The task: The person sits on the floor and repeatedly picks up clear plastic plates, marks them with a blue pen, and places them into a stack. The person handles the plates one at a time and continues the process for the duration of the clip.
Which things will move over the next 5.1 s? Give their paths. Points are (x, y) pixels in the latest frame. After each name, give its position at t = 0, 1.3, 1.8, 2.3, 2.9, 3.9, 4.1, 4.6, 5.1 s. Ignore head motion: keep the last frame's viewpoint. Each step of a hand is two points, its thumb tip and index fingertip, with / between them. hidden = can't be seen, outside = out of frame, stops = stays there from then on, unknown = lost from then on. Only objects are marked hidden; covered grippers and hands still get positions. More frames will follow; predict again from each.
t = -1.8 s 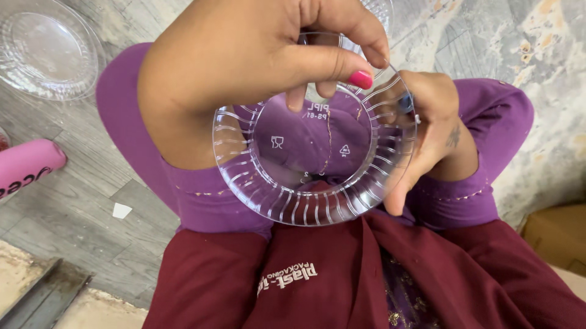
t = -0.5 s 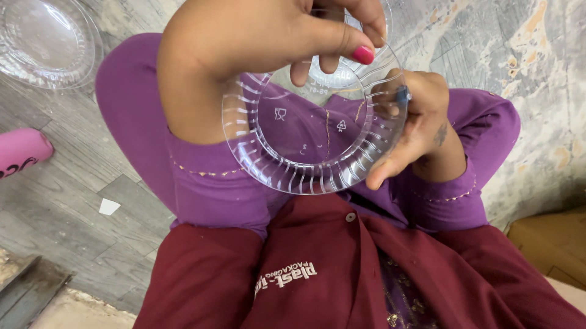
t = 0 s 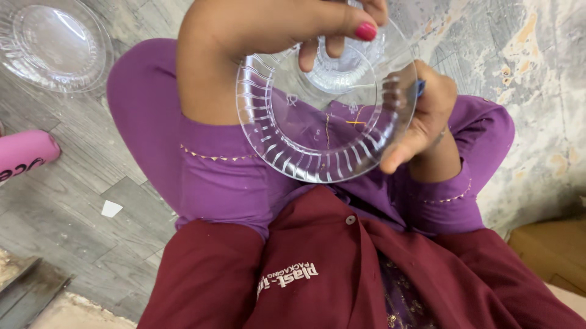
clear plastic plate: (327, 94) (339, 74) (343, 69) (350, 56) (352, 52) (374, 39) (372, 24) outside outside
blue pen-like tool: (417, 90) (426, 85) (441, 73) (434, 65) (434, 61) (455, 52) (449, 45) (452, 34) (435, 9)
left hand: (371, 19)/(376, 25) outside/(372, 8) unknown
right hand: (389, 170)/(401, 100) (406, 137)/(406, 80) (401, 161)/(413, 73) (403, 133)/(414, 67) (413, 117)/(419, 77) (399, 129)/(433, 51) (409, 104)/(431, 53) (464, 24)/(444, 24) outside

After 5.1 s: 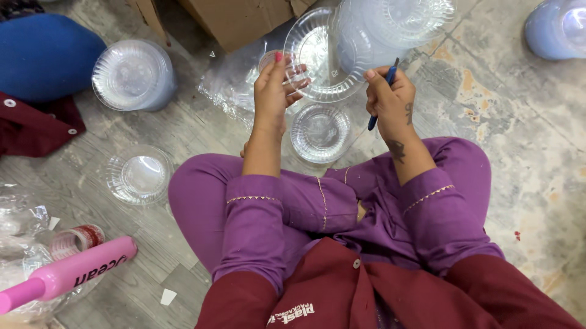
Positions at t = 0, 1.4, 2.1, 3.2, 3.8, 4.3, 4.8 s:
clear plastic plate: (328, 55) (216, 129) (204, 132) stops
clear plastic plate: (406, 9) (406, 9) (406, 9) (399, 5) (276, 18) (159, 140) (128, 176)
blue pen-like tool: (384, 93) (375, 77) (457, 59) (429, 34) (445, 43) (423, 82) (431, 35)
left hand: (280, 57)/(293, 57) (249, 112)/(246, 104) (348, 178)/(342, 168) outside (244, 14)/(244, 20) (155, 135)/(157, 148) (271, 78)/(253, 55)
right hand: (371, 73)/(371, 77) (359, 82)/(366, 87) (448, 24)/(455, 29) (413, 19)/(429, 3) (445, 8)/(444, 13) (439, 22)/(438, 31) (418, 20)/(425, 25)

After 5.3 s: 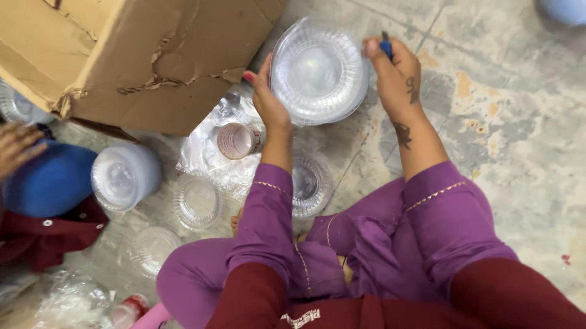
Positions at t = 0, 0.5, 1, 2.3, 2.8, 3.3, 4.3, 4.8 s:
clear plastic plate: (199, 200) (199, 200) (199, 200) (199, 200) (203, 197) (197, 182) (265, 162) (287, 155)
blue pen-like tool: (385, 49) (386, 51) (369, 61) hidden hidden hidden outside (354, 155)
left hand: (244, 61)/(266, 34) (248, 68)/(266, 34) (267, 42)/(280, 29) (262, 64)/(250, 50) (189, 202)/(179, 210) (174, 194)/(165, 185) (258, 175)/(243, 155) (287, 176)/(258, 154)
right hand: (362, 37)/(363, 23) (362, 42)/(366, 24) (349, 52)/(355, 33) unknown

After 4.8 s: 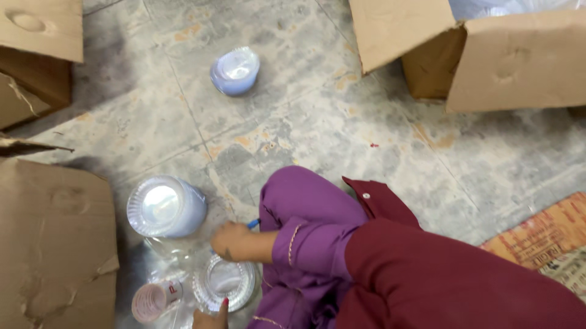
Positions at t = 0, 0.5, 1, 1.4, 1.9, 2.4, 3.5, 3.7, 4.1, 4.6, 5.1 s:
clear plastic plate: (218, 279) (228, 271) (207, 259) (175, 259) (175, 228) (163, 233) (173, 286) (174, 284) (181, 281) (188, 273) (202, 265)
blue pen-like tool: (249, 226) (223, 253) (208, 219) (210, 224) (214, 207) (212, 214) (214, 251) (216, 251) (218, 249) (211, 231) (208, 214)
left hand: (231, 292)/(198, 304) (232, 279)/(214, 285) (198, 280)/(172, 280) (148, 287)/(144, 277) (189, 261)/(196, 248) (171, 270)/(175, 261) (138, 297)/(124, 300) (143, 295)/(133, 298) (148, 293)/(143, 299) (155, 287)/(151, 292) (172, 283)/(171, 278)
right hand: (220, 248)/(217, 244) (236, 250)/(236, 251) (201, 232)/(199, 225) (187, 232)/(177, 229) (186, 202)/(183, 198) (189, 219)/(194, 214) (201, 272)/(219, 264) (203, 272)/(222, 265) (204, 269)/(222, 261) (195, 251)/(202, 244) (188, 231)/(195, 229)

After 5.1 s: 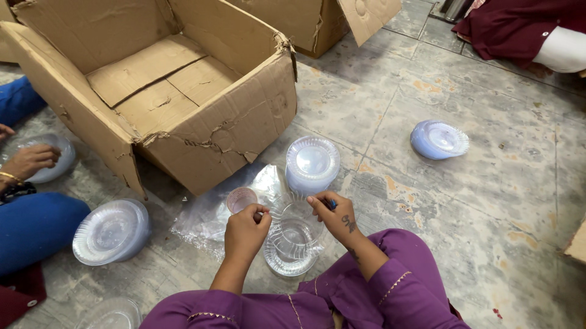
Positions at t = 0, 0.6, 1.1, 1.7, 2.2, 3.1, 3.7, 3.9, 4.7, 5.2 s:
clear plastic plate: (294, 228) (292, 240) (293, 241) (293, 243) (294, 240) (298, 230) stops
blue pen-like tool: (331, 205) (314, 219) (311, 222) (309, 223) (316, 216) (329, 205) stops
left hand: (267, 215)/(267, 211) (276, 219)/(274, 214) (277, 221)/(277, 216) (285, 220)/(282, 216) (280, 214)/(277, 212) (274, 210)/(272, 207) (273, 210)/(272, 206) unknown
right hand: (310, 200)/(311, 203) (295, 219)/(300, 216) (294, 222)/(300, 220) (293, 224)/(293, 216) (302, 215)/(294, 203) (313, 200)/(308, 191) stops

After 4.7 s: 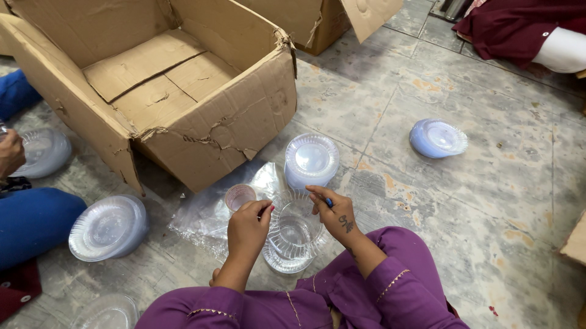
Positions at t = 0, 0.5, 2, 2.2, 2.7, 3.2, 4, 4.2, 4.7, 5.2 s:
clear plastic plate: (297, 227) (297, 226) (297, 224) (297, 223) (299, 221) (297, 217) (298, 219) (295, 260) (265, 208) (261, 206)
blue pen-like tool: (328, 201) (328, 202) (326, 199) (327, 199) (335, 199) (334, 197) (332, 206) (314, 213) (322, 209) (302, 221)
left hand: (271, 207)/(270, 203) (272, 207)/(270, 203) (271, 207)/(271, 201) (271, 207)/(271, 199) (271, 209)/(270, 202) (270, 209)/(268, 200) (254, 198)/(265, 203) (257, 204)/(282, 210) (252, 213)/(247, 201) (250, 211)/(239, 201)
right hand: (311, 197)/(307, 187) (311, 197)/(307, 187) (310, 196)/(306, 186) (311, 195)/(307, 186) (319, 192)/(316, 183) (320, 189)/(317, 181) (315, 191)/(310, 184) (295, 218)/(288, 211) (326, 179)/(305, 187) (284, 213)/(282, 200)

